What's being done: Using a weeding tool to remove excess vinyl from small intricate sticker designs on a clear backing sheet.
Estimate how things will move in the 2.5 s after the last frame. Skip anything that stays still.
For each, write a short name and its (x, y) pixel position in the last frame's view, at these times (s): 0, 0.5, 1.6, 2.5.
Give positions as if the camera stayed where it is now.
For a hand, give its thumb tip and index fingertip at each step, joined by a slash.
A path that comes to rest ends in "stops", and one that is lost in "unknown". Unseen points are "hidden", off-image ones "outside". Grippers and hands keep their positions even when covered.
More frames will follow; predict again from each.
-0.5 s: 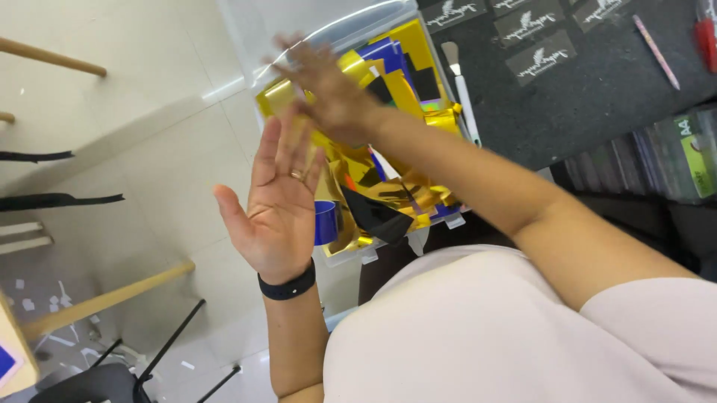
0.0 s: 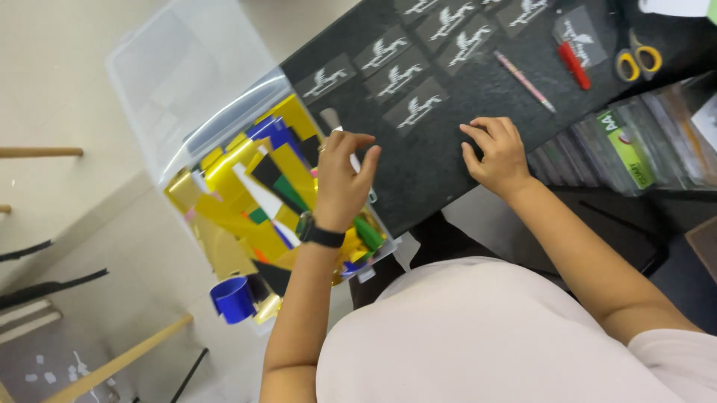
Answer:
pink weeding pen: (524, 81) (535, 72) (616, 22) (616, 22)
red craft knife: (574, 65) (574, 65) (591, 56) (615, 34)
left hand: (378, 148)/(373, 140) (421, 124)/(404, 96) (560, 144)/(548, 93) (517, 169)/(494, 177)
right hand: (465, 142)/(463, 129) (544, 92)/(550, 91) (581, 73)/(591, 70) (457, 183)/(448, 140)

